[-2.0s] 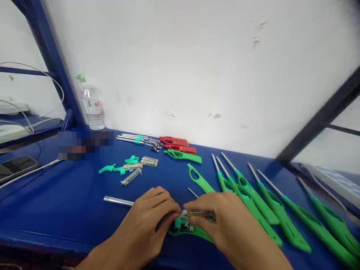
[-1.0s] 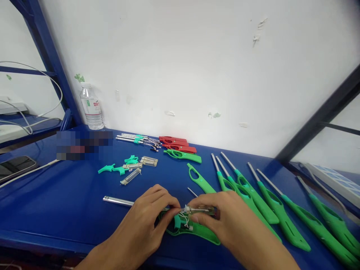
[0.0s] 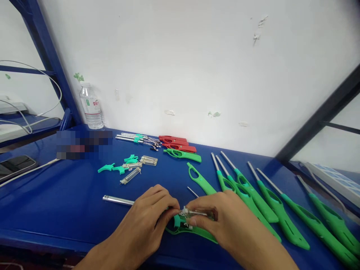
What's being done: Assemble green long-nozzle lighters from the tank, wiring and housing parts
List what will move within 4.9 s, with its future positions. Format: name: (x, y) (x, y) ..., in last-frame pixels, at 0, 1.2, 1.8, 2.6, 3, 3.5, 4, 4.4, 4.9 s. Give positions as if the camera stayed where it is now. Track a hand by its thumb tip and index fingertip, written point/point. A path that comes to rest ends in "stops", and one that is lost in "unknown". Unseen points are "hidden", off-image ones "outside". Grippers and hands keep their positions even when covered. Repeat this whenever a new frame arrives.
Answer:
left hand: (173, 205)/(180, 216) (173, 206)/(180, 218) (174, 206)/(185, 212) (180, 217)/(187, 213) (179, 217)/(187, 211) (180, 217)/(187, 213) (178, 217)/(185, 219) (179, 217)/(186, 214) (178, 217)/(187, 201)
right hand: (190, 218)/(187, 228) (191, 221)/(187, 229) (193, 217)/(186, 219) (195, 215)/(194, 215) (196, 216)/(195, 217) (195, 216)/(194, 217) (197, 217)/(193, 217) (197, 211)/(193, 214) (194, 207)/(192, 210)

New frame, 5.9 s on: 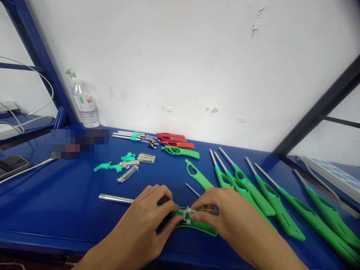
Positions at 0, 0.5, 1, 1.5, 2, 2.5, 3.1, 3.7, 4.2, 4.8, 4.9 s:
green lighter body with metal nozzle: (174, 214) (178, 216) (178, 217) (179, 216) (179, 217) (180, 217) (181, 220) stops
left hand: (175, 212)/(180, 215) (178, 212)/(183, 217) (178, 213)/(184, 218) (178, 212)/(183, 219) (178, 213)/(184, 218) (178, 213)/(184, 218) (176, 214)/(186, 218) (175, 214)/(187, 220) (176, 213)/(190, 220) (174, 213)/(188, 221) (174, 213)/(187, 221)
right hand: (193, 213)/(189, 215) (195, 214)/(191, 214) (199, 211)/(195, 210) (201, 216)/(196, 214) (196, 216)/(191, 217) (198, 213)/(193, 224) (205, 224)/(189, 218) (203, 218)/(195, 221) (206, 220)/(196, 213) (207, 220)/(199, 219) (208, 220)/(200, 221)

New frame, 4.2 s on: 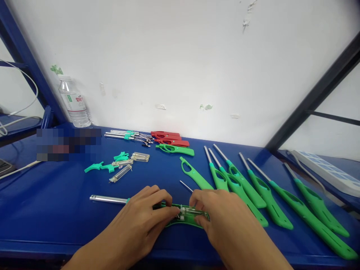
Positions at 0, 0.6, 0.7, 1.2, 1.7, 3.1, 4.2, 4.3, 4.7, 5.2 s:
green lighter body with metal nozzle: (176, 218) (176, 218) (176, 218) (175, 218) (176, 218) (175, 217) (175, 216) (174, 216) (167, 213) (167, 213)
green housing cover half: (195, 175) (195, 175) (195, 175) (195, 175) (195, 175) (195, 175) (196, 179) (196, 179) (187, 178) (179, 205)
left hand: (169, 210)/(184, 217) (168, 211)/(181, 218) (168, 211)/(180, 218) (170, 212)/(181, 216) (169, 211)/(182, 217) (169, 211)/(184, 216) (168, 211)/(185, 201) (164, 207)/(184, 200) (148, 186)/(167, 170) (135, 188)/(157, 190)
right hand: (200, 216)/(191, 209) (201, 216)/(193, 215) (202, 216)/(195, 217) (202, 215)/(196, 218) (198, 217)/(192, 223) (211, 191)/(203, 186) (201, 185)/(205, 187) (201, 185)/(205, 185) (197, 183)/(203, 182) (189, 218)/(190, 203)

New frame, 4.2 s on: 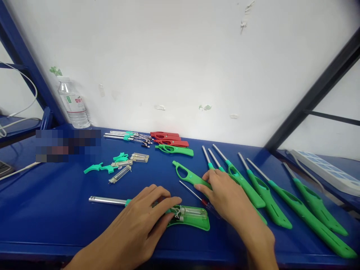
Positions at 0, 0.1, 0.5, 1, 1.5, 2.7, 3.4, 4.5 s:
green lighter body with metal nozzle: (175, 217) (174, 217) (167, 214) (167, 214) (167, 216) (168, 217) (168, 218) (169, 209)
green housing cover half: (195, 179) (195, 179) (188, 179) (179, 205) (176, 213) (178, 215) (178, 217) (180, 211)
left hand: (168, 211)/(185, 201) (164, 208)/(184, 200) (148, 186)/(166, 170) (135, 188)/(157, 190) (141, 204)/(155, 206) (146, 200)/(154, 210) (141, 201)/(154, 206) (153, 202)/(161, 196)
right hand: (201, 185)/(205, 187) (201, 185)/(205, 185) (197, 183)/(202, 182) (189, 218)/(190, 204) (188, 220)/(184, 212) (190, 223)/(186, 209) (191, 227)/(189, 218) (176, 206)/(182, 220)

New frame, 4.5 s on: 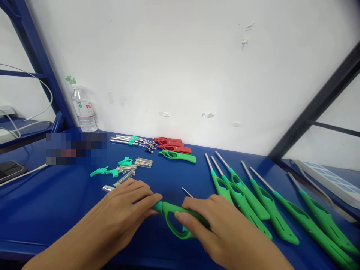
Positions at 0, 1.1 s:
green lighter body with metal nozzle: (172, 215) (178, 225)
green housing cover half: (183, 218) (190, 228)
left hand: (157, 208)/(164, 202) (150, 212)/(176, 205)
right hand: (179, 213)/(184, 228) (183, 216)/(204, 245)

